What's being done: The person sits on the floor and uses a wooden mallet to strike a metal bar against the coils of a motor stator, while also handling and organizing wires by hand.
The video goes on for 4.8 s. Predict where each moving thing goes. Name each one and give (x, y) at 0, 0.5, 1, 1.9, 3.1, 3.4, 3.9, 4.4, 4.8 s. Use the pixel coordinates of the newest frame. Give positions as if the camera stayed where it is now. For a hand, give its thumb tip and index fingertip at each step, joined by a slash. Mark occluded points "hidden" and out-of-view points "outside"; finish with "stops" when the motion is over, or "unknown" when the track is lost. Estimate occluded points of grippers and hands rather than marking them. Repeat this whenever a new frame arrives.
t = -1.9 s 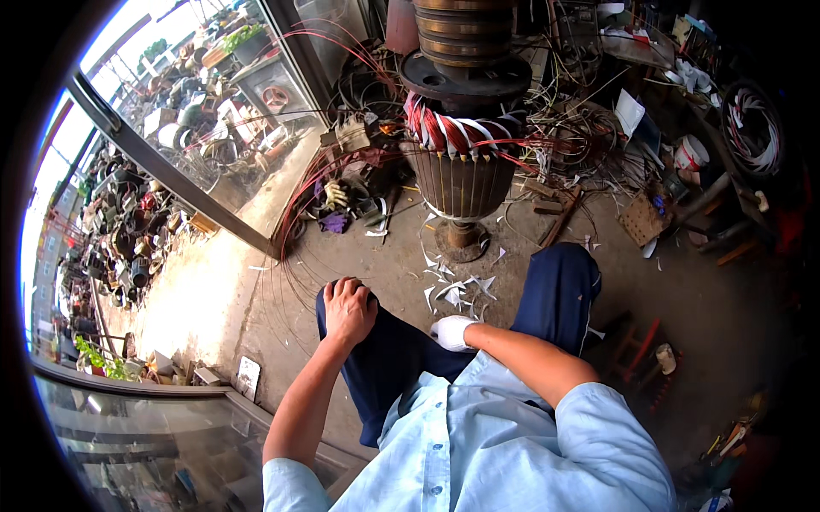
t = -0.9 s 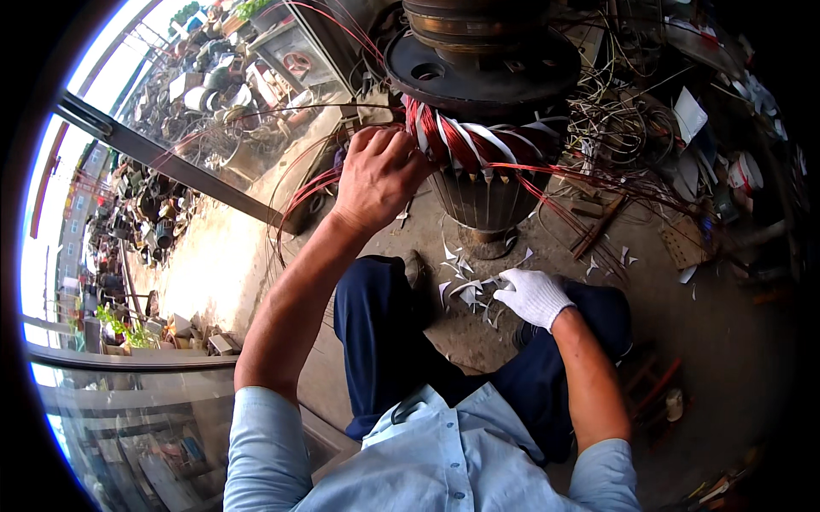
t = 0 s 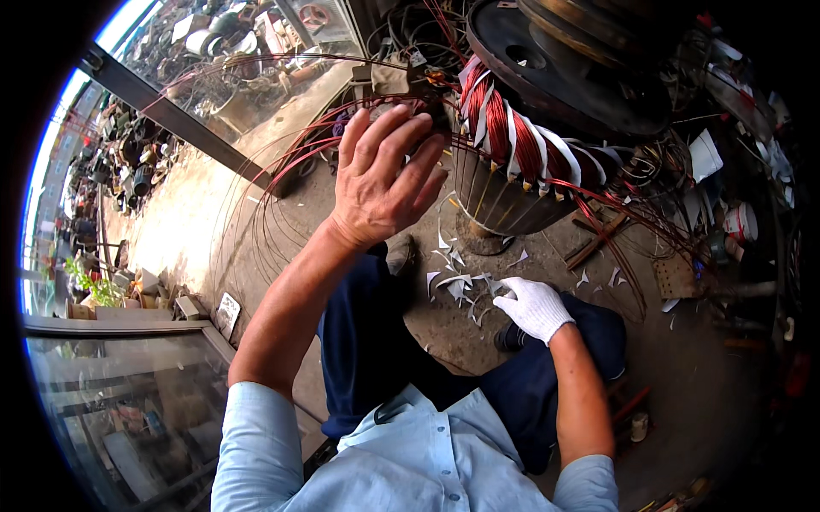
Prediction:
left hand: (440, 178)/(441, 143) (488, 234)/(501, 197) (484, 206)/(506, 177) (475, 286)/(471, 272) (470, 287)/(466, 272) (462, 288)/(464, 275) (466, 290)/(470, 277) (488, 268)/(488, 258) (485, 183)/(470, 174)
right hand: (496, 301)/(505, 286) (503, 305)/(513, 296) (494, 304)/(504, 294) (505, 307)/(514, 296) (498, 306)/(508, 294) (501, 308)/(509, 294) (510, 314)/(516, 296) (511, 310)/(519, 297) (504, 306)/(515, 299)

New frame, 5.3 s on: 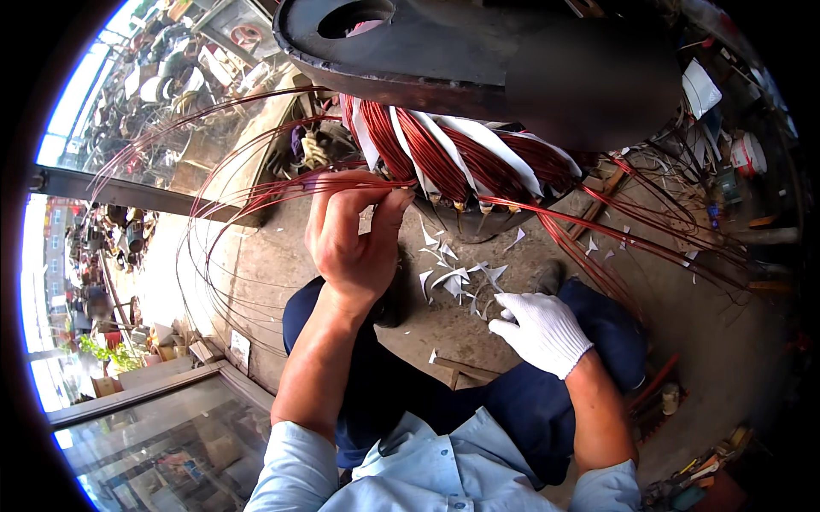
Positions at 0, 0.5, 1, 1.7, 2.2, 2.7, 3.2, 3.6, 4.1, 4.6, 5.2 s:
left hand: (403, 190)/(383, 193) (398, 199)/(390, 202) (382, 177)/(399, 185) (400, 180)/(401, 184) (407, 179)/(408, 181) (409, 175)/(407, 179) (409, 175)/(408, 177) (412, 181)/(411, 184) (386, 190)/(399, 197) (389, 201)/(398, 227) outside
right hand: (497, 325)/(505, 302) (496, 323)/(504, 302) (496, 314)/(504, 296) (499, 311)/(510, 291) (500, 310)/(512, 289) (503, 309)/(513, 287) (502, 310)/(513, 288) (502, 312)/(514, 291) (496, 311)/(508, 294) stops

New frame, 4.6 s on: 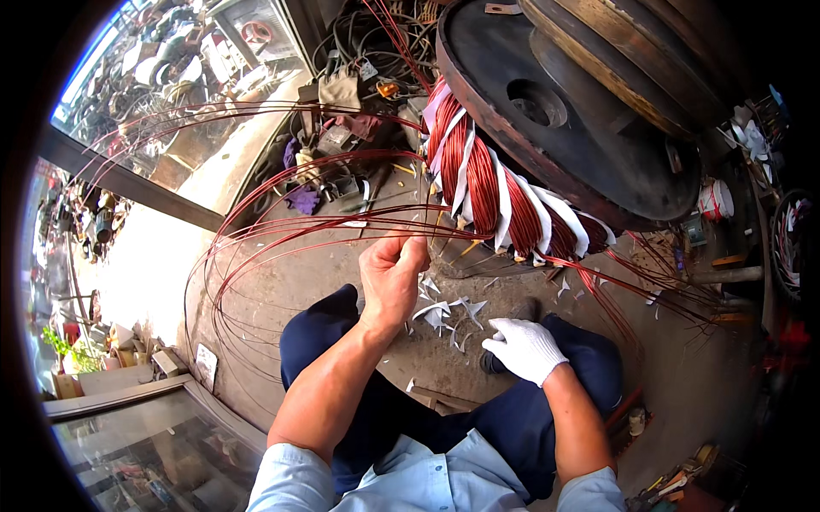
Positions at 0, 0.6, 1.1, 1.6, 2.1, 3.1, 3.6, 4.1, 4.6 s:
left hand: (419, 237)/(423, 262) outside outside outside outside/(531, 503) outside outside outside outside

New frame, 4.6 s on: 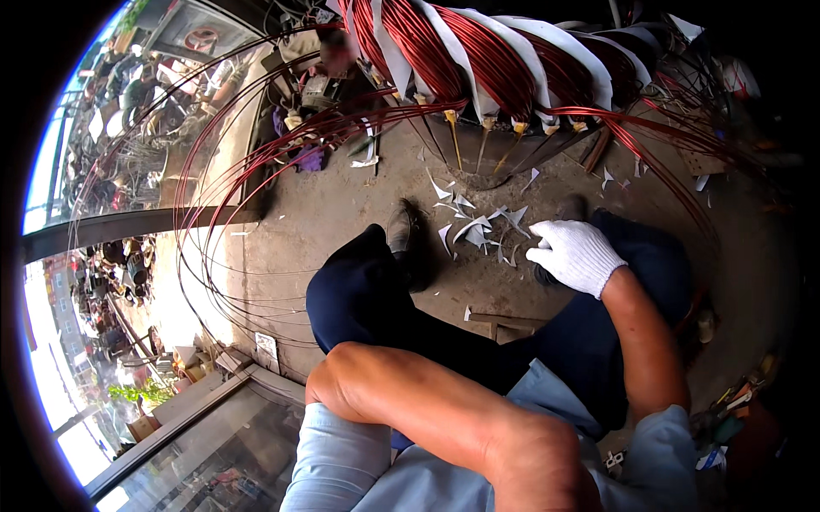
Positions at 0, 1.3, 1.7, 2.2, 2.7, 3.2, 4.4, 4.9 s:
left hand: outside outside outside outside outside/(542, 511) (381, 380)/(475, 323) (625, 401)/(619, 390) outside
right hand: (534, 252)/(540, 234) (537, 254)/(542, 233) (534, 251)/(539, 232) (533, 251)/(539, 234) (524, 247)/(531, 230) (524, 246)/(534, 233) (553, 201)/(554, 191) (538, 212)/(541, 199)

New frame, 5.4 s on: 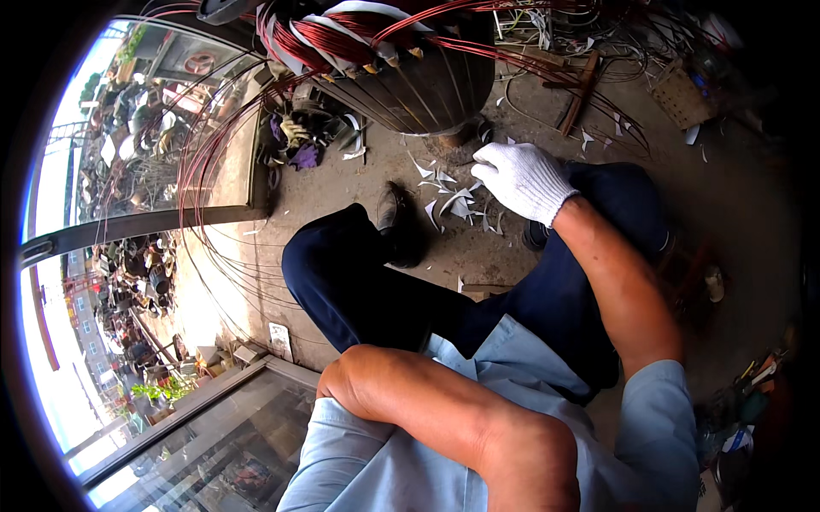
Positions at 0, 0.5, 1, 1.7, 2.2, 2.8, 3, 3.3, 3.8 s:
right hand: (480, 163)/(487, 163) (479, 168)/(485, 168) (481, 170)/(490, 170) (485, 143)/(478, 140) (516, 104)/(492, 112) (498, 121)/(481, 131) (494, 125)/(478, 135) (490, 127)/(474, 136) (485, 132)/(473, 141)

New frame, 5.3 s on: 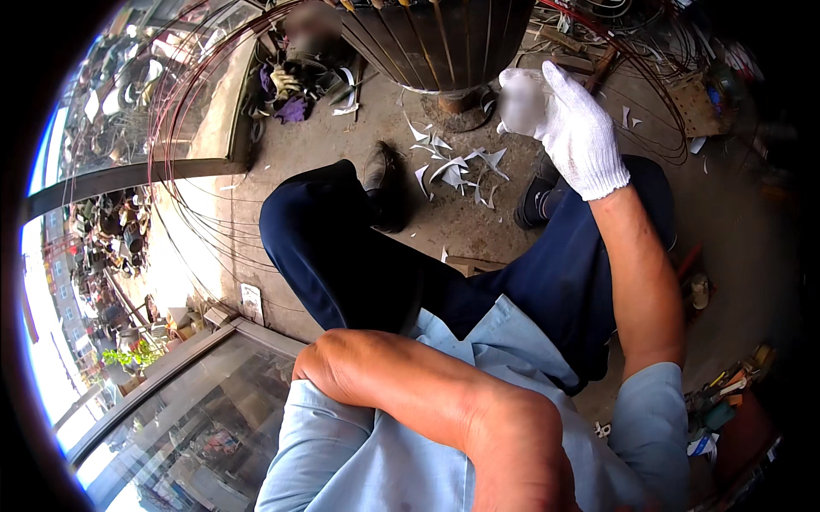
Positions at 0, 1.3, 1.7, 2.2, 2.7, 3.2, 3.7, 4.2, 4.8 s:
left hand: outside (566, 261)/(552, 259) (583, 315)/(572, 309) unknown
right hand: (558, 67)/(514, 73) (495, 116)/(495, 108) (510, 102)/(512, 100) (509, 108)/(509, 106) (503, 107)/(505, 107) (462, 166)/(473, 172) (454, 182)/(461, 183) (464, 193)/(470, 191) (490, 197)/(499, 189)

